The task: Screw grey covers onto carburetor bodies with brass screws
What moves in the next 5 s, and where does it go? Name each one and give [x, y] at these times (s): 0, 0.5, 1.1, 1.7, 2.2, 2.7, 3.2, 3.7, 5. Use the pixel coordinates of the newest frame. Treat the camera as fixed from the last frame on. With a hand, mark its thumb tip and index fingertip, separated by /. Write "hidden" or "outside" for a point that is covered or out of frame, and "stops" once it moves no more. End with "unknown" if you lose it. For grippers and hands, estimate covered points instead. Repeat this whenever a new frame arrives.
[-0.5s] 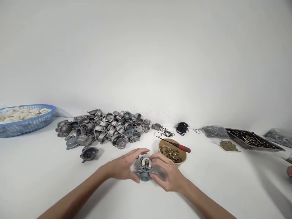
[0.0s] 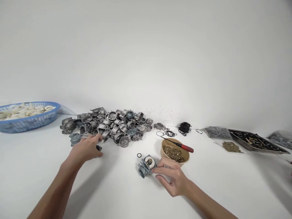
grey metal cover: [98, 147] [102, 146] [155, 157] [153, 157] [152, 157] [151, 162] [151, 162] [151, 162] [151, 159]
left hand: [100, 152]/[101, 142] [105, 151]/[108, 144] [157, 175]/[154, 165] [148, 175]/[147, 146] [150, 173]/[148, 144] [151, 175]/[152, 150] [151, 175]/[152, 151] [150, 175]/[153, 150] [154, 176]/[160, 179]
right hand: [159, 176]/[152, 172] [161, 173]/[155, 166] [160, 185]/[160, 154] [157, 164]/[157, 155] [156, 166]/[154, 157] [166, 153]/[168, 155] [166, 160]/[174, 166] [170, 161]/[171, 164] [166, 179]/[165, 179]

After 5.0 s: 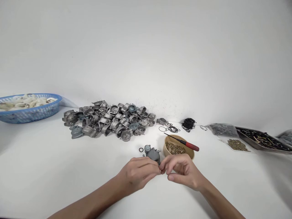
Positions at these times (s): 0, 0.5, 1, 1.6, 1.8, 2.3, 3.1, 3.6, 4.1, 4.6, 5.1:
grey carburetor body with white float: [151, 158] [151, 161] [152, 162] [152, 161] [152, 161] [152, 162] [154, 162] [154, 165] [154, 164] [154, 163] [151, 163]
small brass screw: [162, 171] [146, 165] hidden hidden hidden hidden hidden [149, 159] [148, 158] [148, 158] hidden
small brass screw: hidden hidden hidden hidden hidden hidden [161, 153] [162, 156] [161, 155] [161, 156] [160, 161]
left hand: [156, 172]/[163, 175] [145, 164]/[148, 165] [149, 165]/[151, 166] [151, 165]/[153, 166] [152, 166]/[153, 166] [151, 166]/[151, 167] [150, 163]/[150, 165] [149, 158]/[150, 160] [146, 156]/[148, 158] [146, 157]/[148, 159] [153, 173]/[151, 152]
right hand: [169, 176]/[168, 176] [172, 149]/[179, 161] [171, 153]/[186, 160] [172, 165]/[178, 165] [172, 165]/[175, 163] [175, 158]/[176, 157] [168, 151]/[164, 151] [164, 154]/[162, 154] [165, 156]/[162, 157] [166, 156]/[165, 162] [165, 161]/[165, 168]

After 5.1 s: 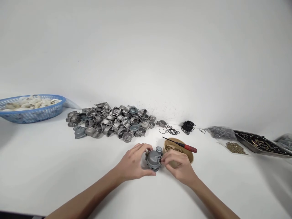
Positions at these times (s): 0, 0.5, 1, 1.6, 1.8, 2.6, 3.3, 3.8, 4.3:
red-handled screwdriver: [185, 146] [185, 146] [185, 146] [185, 146] [185, 146] [185, 146] [191, 128] [180, 134] [173, 136]
left hand: [154, 172]/[152, 152] [155, 169]/[156, 151] [158, 170]/[156, 156] [158, 170]/[155, 156] [157, 171]/[156, 156] [157, 169]/[161, 155] [157, 170]/[161, 156] [160, 167]/[161, 156] [159, 165]/[160, 157]
right hand: [165, 161]/[165, 167] [165, 163]/[165, 170] [165, 163]/[164, 169] [166, 165]/[164, 173] [167, 165]/[164, 174] [174, 160]/[169, 163] [194, 131]/[192, 127] [180, 133]/[180, 131] [172, 134]/[172, 134]

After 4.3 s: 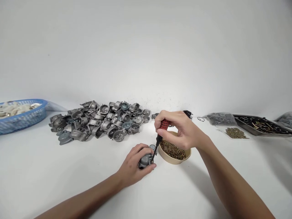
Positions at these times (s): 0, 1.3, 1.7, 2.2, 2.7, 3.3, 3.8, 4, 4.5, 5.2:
red-handled screwdriver: [161, 133] [161, 136] [160, 136] [160, 137] [160, 137] [153, 140] [151, 140] [152, 140] stops
left hand: [153, 164]/[153, 155] [152, 167]/[155, 151] [151, 168]/[153, 155] [152, 167]/[153, 154] [152, 167]/[154, 153] [151, 171]/[153, 154] [150, 171]/[153, 154] [148, 172]/[152, 154] stops
right hand: [161, 131]/[160, 132] [159, 133]/[160, 136] [159, 134]/[160, 135] [159, 134]/[160, 135] [161, 137]/[159, 137] [154, 142]/[141, 131] [153, 140]/[140, 127] [154, 139]/[141, 126] [154, 139]/[142, 123] [154, 138]/[143, 124]

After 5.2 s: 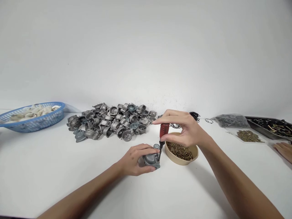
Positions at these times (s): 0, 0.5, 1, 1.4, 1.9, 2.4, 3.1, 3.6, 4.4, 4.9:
red-handled screwdriver: [163, 138] [163, 138] [163, 138] [162, 135] [160, 135] [165, 128] [161, 136] stops
left hand: [156, 170]/[160, 151] [156, 170]/[160, 151] [153, 171]/[159, 150] [153, 169]/[157, 150] [154, 169]/[157, 148] [153, 176]/[154, 147] [154, 172]/[156, 150] [153, 163]/[156, 150] stops
right hand: [163, 138]/[153, 124] [163, 138]/[154, 125] [162, 137]/[154, 125] [162, 133]/[154, 122] [161, 134]/[153, 123] [162, 128]/[160, 113] [158, 135]/[154, 122] [160, 140]/[151, 126] [160, 137]/[152, 124] [162, 138]/[153, 123]

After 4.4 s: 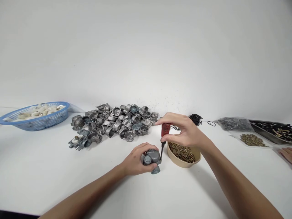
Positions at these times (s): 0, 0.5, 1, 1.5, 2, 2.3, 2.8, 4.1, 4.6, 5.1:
grey carburetor body with white float: [152, 162] [152, 162] [152, 161] [151, 161] [151, 161] [151, 161] [151, 161] [157, 165] [222, 130] [222, 137]
grey metal cover: [152, 156] [152, 156] [152, 156] [152, 156] [151, 156] [151, 156] [152, 155] [160, 161] [225, 127] [224, 134]
red-handled screwdriver: [164, 138] [165, 138] [166, 138] [166, 137] [165, 138] [165, 138] [174, 131] [197, 144] stops
left hand: [155, 165]/[158, 152] [155, 165]/[158, 151] [154, 165]/[158, 151] [154, 165]/[158, 151] [154, 165]/[158, 151] [154, 166]/[158, 151] [154, 168]/[155, 143] [149, 153]/[152, 137] [90, 133]/[81, 127] unknown
right hand: [164, 139]/[156, 125] [165, 139]/[157, 124] [165, 139]/[158, 124] [166, 137]/[159, 124] [164, 138]/[156, 127] [164, 138]/[155, 126] [173, 130]/[173, 122] [164, 171]/[155, 156] [218, 131]/[224, 123] [219, 136]/[224, 130]

